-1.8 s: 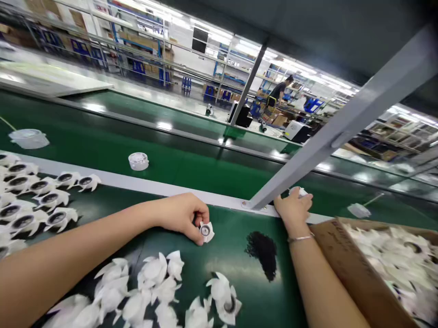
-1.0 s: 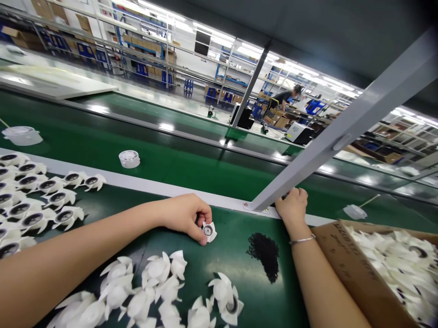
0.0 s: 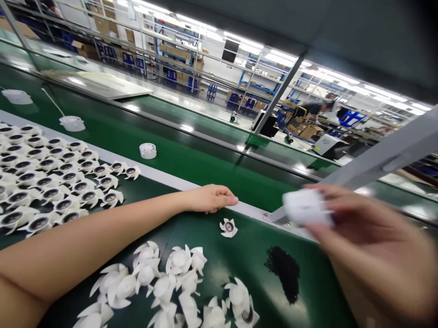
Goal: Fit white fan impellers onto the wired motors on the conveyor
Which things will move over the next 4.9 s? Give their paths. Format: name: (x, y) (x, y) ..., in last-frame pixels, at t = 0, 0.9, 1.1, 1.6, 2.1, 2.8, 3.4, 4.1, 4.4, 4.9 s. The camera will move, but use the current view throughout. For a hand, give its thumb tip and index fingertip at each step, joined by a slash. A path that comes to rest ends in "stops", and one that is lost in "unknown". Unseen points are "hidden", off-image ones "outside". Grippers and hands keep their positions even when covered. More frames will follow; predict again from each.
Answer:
white wired motor housing: hidden (230, 224) (229, 226) (230, 226) (214, 159) stops
white fan impeller: (198, 260) (198, 260) (198, 260) (198, 260) (200, 259) (227, 228) (230, 227) stops
left hand: (241, 205)/(234, 205) (231, 221)/(228, 209) (232, 221)/(227, 213) (232, 223)/(223, 215) (197, 261)/(208, 255) (225, 240)/(226, 232) (224, 236)/(231, 230) (224, 236)/(231, 230) (224, 236)/(231, 229) (223, 237)/(237, 216)

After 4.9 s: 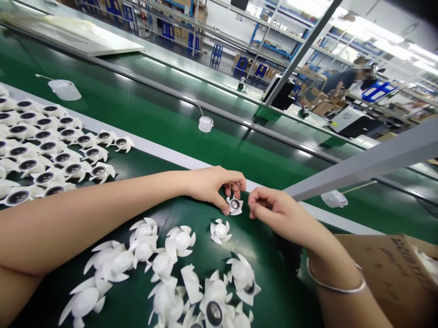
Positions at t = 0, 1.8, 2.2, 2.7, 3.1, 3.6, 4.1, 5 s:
white wired motor housing: (334, 199) hidden (338, 211) (233, 192) (234, 190) (233, 189) (236, 164) (236, 164)
white fan impeller: (235, 206) (230, 196) (232, 196) hidden hidden hidden hidden hidden
white fan impeller: (220, 231) (220, 231) (220, 231) (220, 231) (220, 231) (220, 231) (219, 232) (233, 203)
left hand: (226, 215)/(242, 194) (219, 198)/(236, 188) (221, 200)/(238, 188) (234, 182)/(235, 178) (233, 189)/(232, 180) (234, 190)/(227, 181) (228, 229)/(220, 210) (228, 210)/(231, 210)

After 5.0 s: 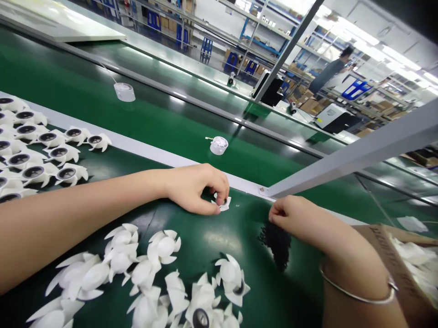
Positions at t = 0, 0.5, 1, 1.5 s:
left hand: (215, 211)/(219, 210) (219, 209)/(224, 198) (216, 216)/(224, 204) (216, 211)/(220, 204)
right hand: (279, 219)/(279, 228) (278, 219)/(274, 225) (232, 208)/(232, 213) (225, 207)/(224, 208)

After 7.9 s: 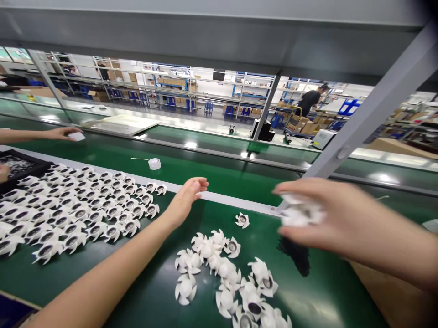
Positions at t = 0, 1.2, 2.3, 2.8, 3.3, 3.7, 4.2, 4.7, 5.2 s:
white wired motor housing: hidden (325, 200) hidden hidden (278, 186) (241, 206) (239, 205) (239, 207) (242, 178)
handful of white fan impellers: (301, 211) (235, 224) (246, 231) stops
left hand: (195, 181)/(204, 182) (210, 214)/(221, 211) (221, 182)/(231, 194) (226, 190)/(233, 202) (226, 189)/(234, 202) (227, 191)/(235, 201) (234, 212)/(241, 203) (236, 220)/(240, 207) (236, 229)/(241, 230)
right hand: (279, 221)/(273, 192) (247, 219)/(236, 204) unknown

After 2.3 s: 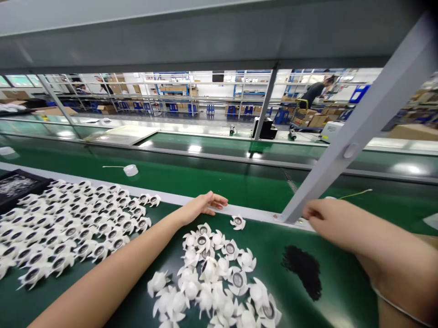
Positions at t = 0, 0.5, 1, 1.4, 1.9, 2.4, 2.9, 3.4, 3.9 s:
white wired motor housing: hidden hidden (274, 195) (236, 217) (232, 216) (232, 219) (233, 186) stops
white fan impeller: hidden hidden hidden hidden hidden (229, 249) (230, 249) (233, 244) (235, 240)
left hand: (212, 191)/(226, 203) (218, 200)/(228, 212) (218, 199)/(229, 211) (219, 202)/(230, 211) (228, 225)/(236, 213) (230, 235)/(235, 217) (228, 247)/(235, 247) unknown

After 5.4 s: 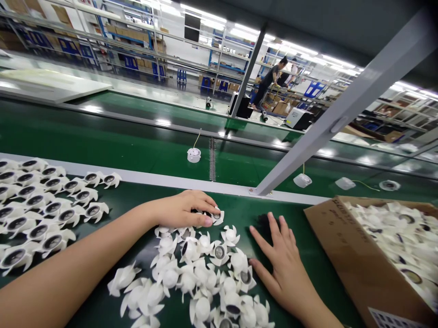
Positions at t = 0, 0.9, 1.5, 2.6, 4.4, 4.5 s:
white wired motor housing: (302, 180) (302, 180) (302, 180) hidden hidden (239, 184)
white fan impeller: (216, 217) (217, 215) (216, 216) (207, 201) stops
left hand: (211, 224)/(222, 214) (213, 222)/(222, 214) (212, 219)/(220, 214) (205, 207)/(214, 195) (207, 186)/(209, 182) (204, 180)/(205, 179)
right hand: (254, 255)/(249, 229) (253, 250)/(256, 222) (272, 245)/(268, 244) (213, 201)/(214, 205) unknown

